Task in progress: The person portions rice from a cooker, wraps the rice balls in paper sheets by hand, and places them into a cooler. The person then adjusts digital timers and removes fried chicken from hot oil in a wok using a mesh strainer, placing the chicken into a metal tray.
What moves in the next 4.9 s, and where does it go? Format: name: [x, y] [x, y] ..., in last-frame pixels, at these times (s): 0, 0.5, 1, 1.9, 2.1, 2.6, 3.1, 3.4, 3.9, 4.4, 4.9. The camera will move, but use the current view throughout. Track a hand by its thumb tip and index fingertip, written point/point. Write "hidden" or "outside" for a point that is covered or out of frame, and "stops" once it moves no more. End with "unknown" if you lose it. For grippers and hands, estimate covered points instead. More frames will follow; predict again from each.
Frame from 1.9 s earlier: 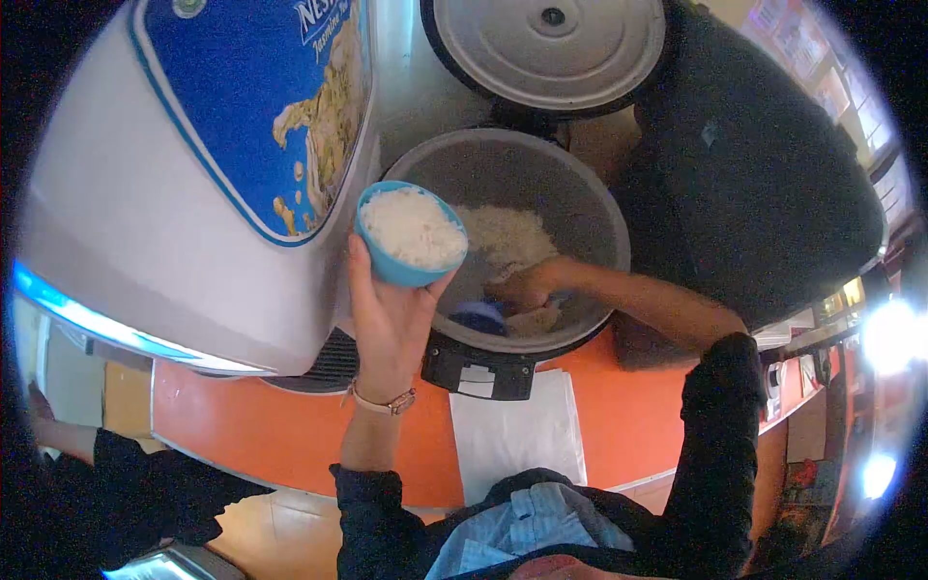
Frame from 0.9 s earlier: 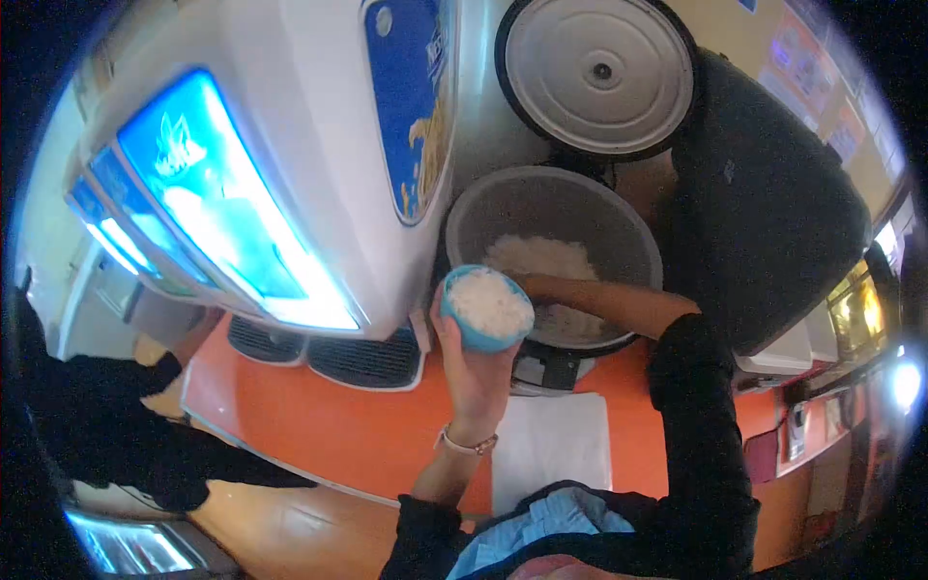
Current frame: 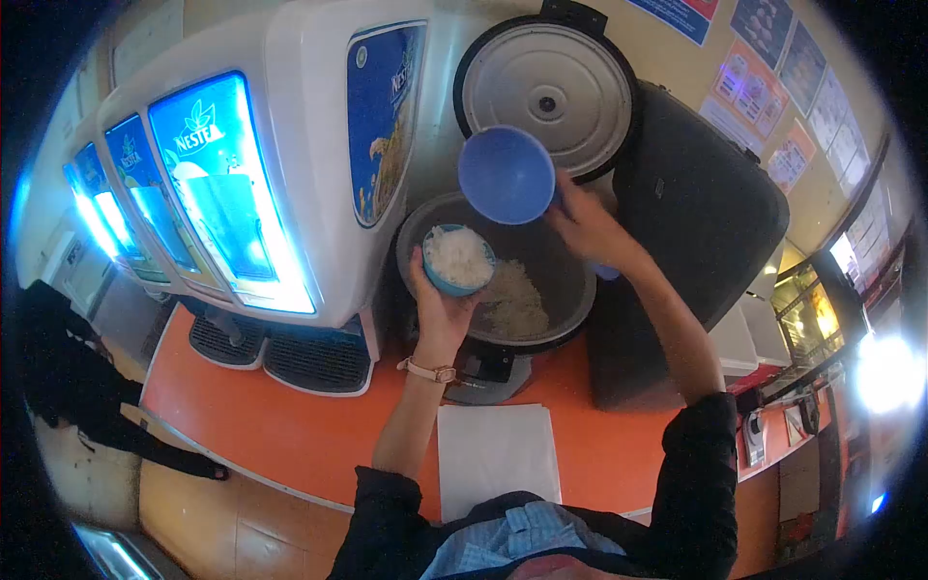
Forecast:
small light blue bowl: [458, 261] [449, 284] [425, 270] [506, 441] [514, 469] [491, 465] [573, 459] stops
blue plastic scoop: [506, 175] [461, 236] [461, 227] [491, 315] stops
white wrapping paper sheet: [497, 457] [497, 457] [497, 457] [497, 457] [497, 457] [497, 457] [497, 457] [504, 467] [501, 484] [503, 480] [500, 462]
molded rice portion: [460, 255] [441, 258] [423, 261] [510, 442] [517, 468] [508, 466] [500, 464] [500, 464] hidden hidden hidden
left hand: [416, 250]/[451, 236] [411, 241]/[441, 233] [392, 244]/[427, 235] [532, 490]/[466, 416] [516, 510]/[486, 468] [473, 516]/[466, 492] [463, 524]/[472, 504] [463, 505]/[460, 503] [449, 455]/[448, 462] [448, 478]/[439, 473] [472, 416]/[468, 411]
right hand: [545, 214]/[539, 175] [493, 259]/[488, 232] [496, 247]/[490, 228] [544, 419]/[506, 415] [542, 460]/[509, 460] [494, 482]/[491, 454] [566, 467]/[586, 443] [528, 519]/[528, 495] [542, 459]/[544, 452] [500, 494]/[497, 464] [497, 489]/[490, 460]

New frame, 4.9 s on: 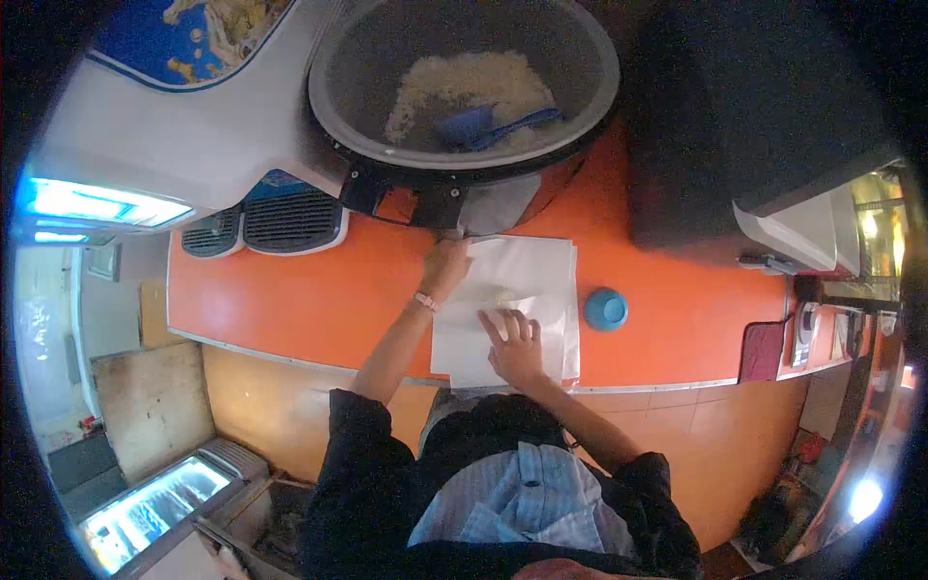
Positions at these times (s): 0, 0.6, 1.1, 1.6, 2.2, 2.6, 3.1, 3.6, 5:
white wrapping paper sheet: [503, 312] [500, 315] [498, 327] [491, 308] [498, 307] [516, 307] [685, 330] [823, 187] [718, 170]
left hand: [469, 252]/[465, 246] [454, 333]/[463, 327] [468, 352]/[473, 341] [465, 320]/[465, 304] [472, 319]/[464, 307] [504, 317]/[494, 303] [693, 323]/[686, 309] [826, 338]/[819, 271] [609, 366]/[550, 346]
right hand: [497, 348]/[485, 313] [532, 318]/[524, 310] [530, 333]/[527, 327] [518, 305]/[517, 296] [522, 329]/[512, 307] [518, 323]/[514, 291] [687, 353]/[723, 305] [840, 185]/[832, 162] [733, 194]/[716, 152]

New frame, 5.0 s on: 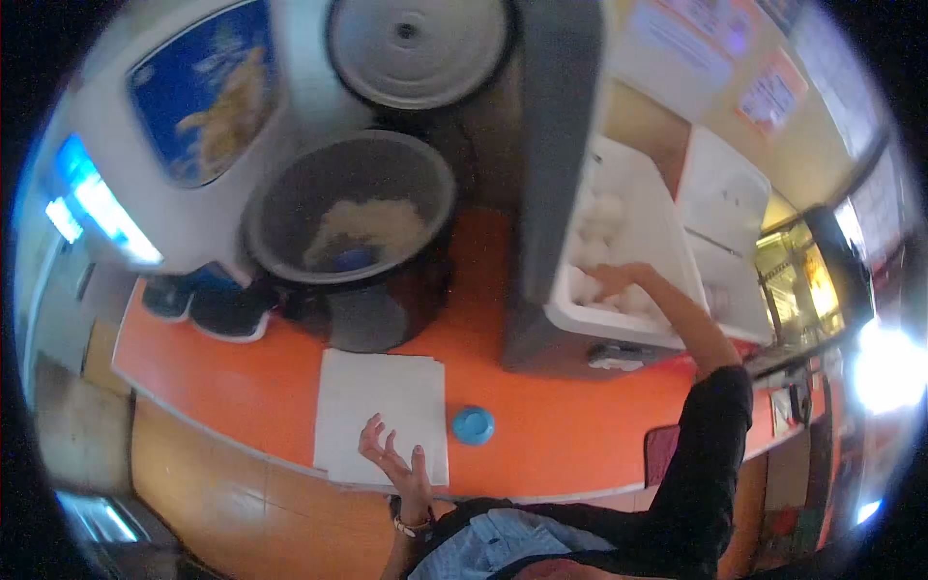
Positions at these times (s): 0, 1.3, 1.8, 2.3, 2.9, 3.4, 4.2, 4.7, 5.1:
left hand: [422, 445]/[373, 424] [135, 492]/[140, 497] [91, 422]/[96, 426] [66, 315]/[68, 318] [56, 380]/[59, 384] unknown

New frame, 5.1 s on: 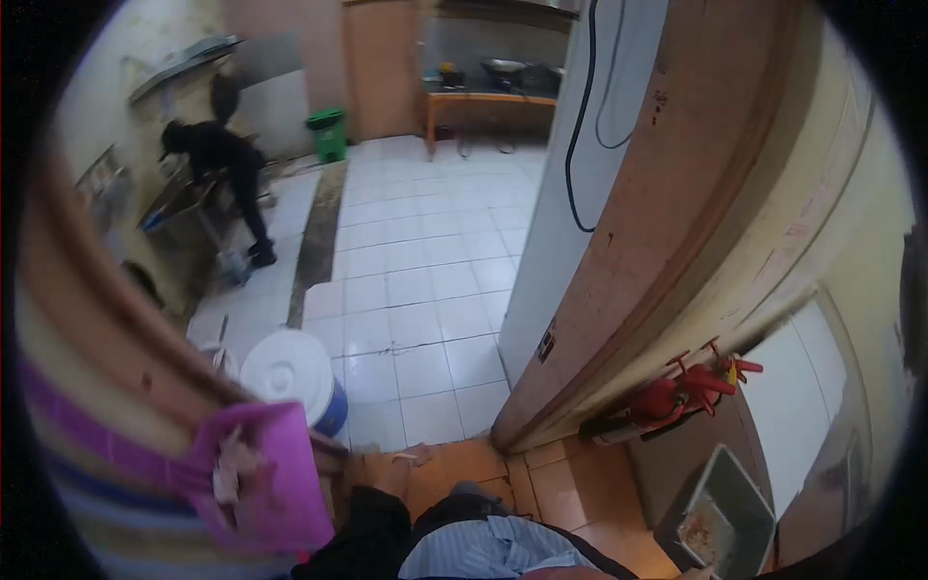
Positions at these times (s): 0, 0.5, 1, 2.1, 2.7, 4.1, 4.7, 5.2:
gray rectangular tub: [718, 522] hidden hidden [543, 148] [548, 96] [546, 87] stops
left hand: [433, 457]/[426, 455] [372, 311]/[368, 312] [398, 220]/[393, 224] [478, 134]/[476, 137] [503, 122]/[501, 126] [571, 122]/[568, 125] [581, 125]/[580, 127] [578, 123]/[578, 126]
right hand: [708, 541]/[706, 543] [622, 433]/[624, 444] [542, 266]/[547, 279] [538, 145]/[539, 151] [551, 92]/[552, 94] [601, 143]/[597, 147] [603, 145]/[599, 149] [619, 144]/[618, 144]

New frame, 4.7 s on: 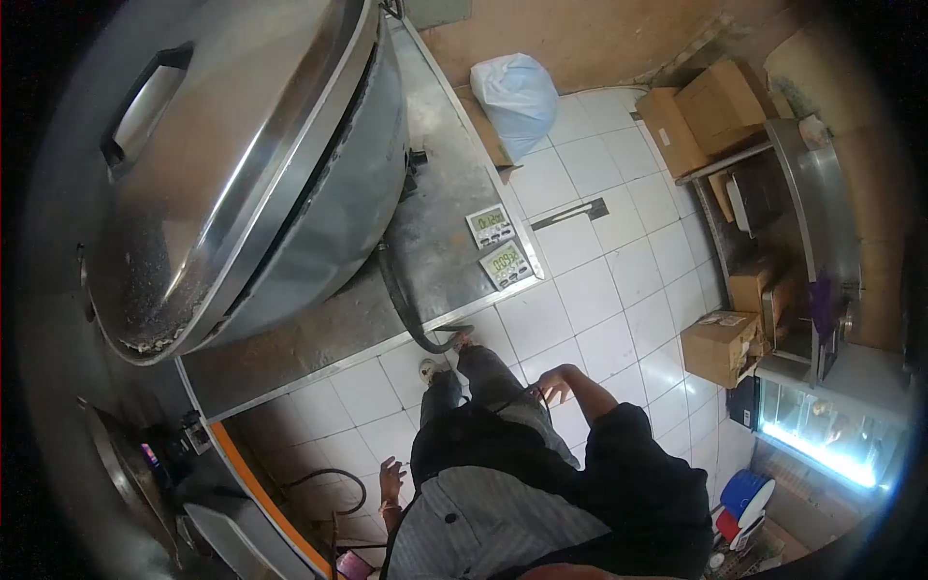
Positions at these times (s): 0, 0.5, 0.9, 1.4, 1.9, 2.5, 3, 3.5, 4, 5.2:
left hand: [398, 462]/[393, 455] [394, 470]/[392, 461] [391, 469]/[387, 460] [404, 474]/[398, 468] [407, 472]/[401, 465] [411, 473]/[404, 467] [404, 488]/[399, 484] [440, 549]/[442, 543] outside outside
right hand: [530, 396]/[529, 398] [533, 343]/[540, 348] [527, 270]/[527, 264] [520, 276]/[522, 273] [521, 275]/[522, 271] [524, 273]/[525, 270] [497, 280]/[512, 249] [249, 517]/[242, 513] [226, 570]/[215, 558] [205, 548]/[210, 547]

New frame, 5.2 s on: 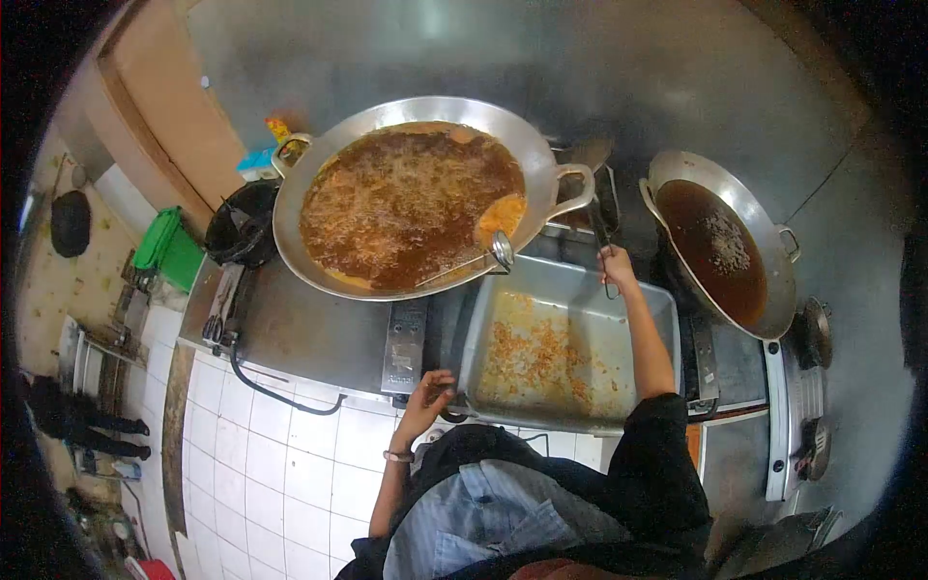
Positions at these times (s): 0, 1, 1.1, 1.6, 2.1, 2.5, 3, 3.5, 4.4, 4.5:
mesh strainer: [599, 196] [585, 154] [583, 129] [512, 106] [437, 176] [396, 189] [432, 153] [431, 144] [375, 228] [358, 225]
fried chicken pieces: [406, 207] [406, 207] [406, 207] [406, 207] [406, 207] [397, 211] [421, 191] [424, 163] [380, 223] [376, 221]
left hand: [451, 394]/[450, 374] [448, 394]/[447, 376] [451, 395]/[450, 377] [483, 407]/[472, 403] [404, 435]/[413, 429] [380, 488]/[381, 487] [381, 484]/[385, 481] [394, 417]/[388, 412] [366, 438]/[364, 437] [323, 463]/[323, 466]
right hand: [600, 246]/[597, 258] [611, 256]/[613, 263] [619, 245]/[626, 249] [634, 178]/[648, 166] [580, 190]/[577, 181] [524, 203]/[526, 192] [588, 176]/[585, 163] [577, 152]/[566, 135] [494, 254]/[502, 238] [463, 281]/[472, 262]

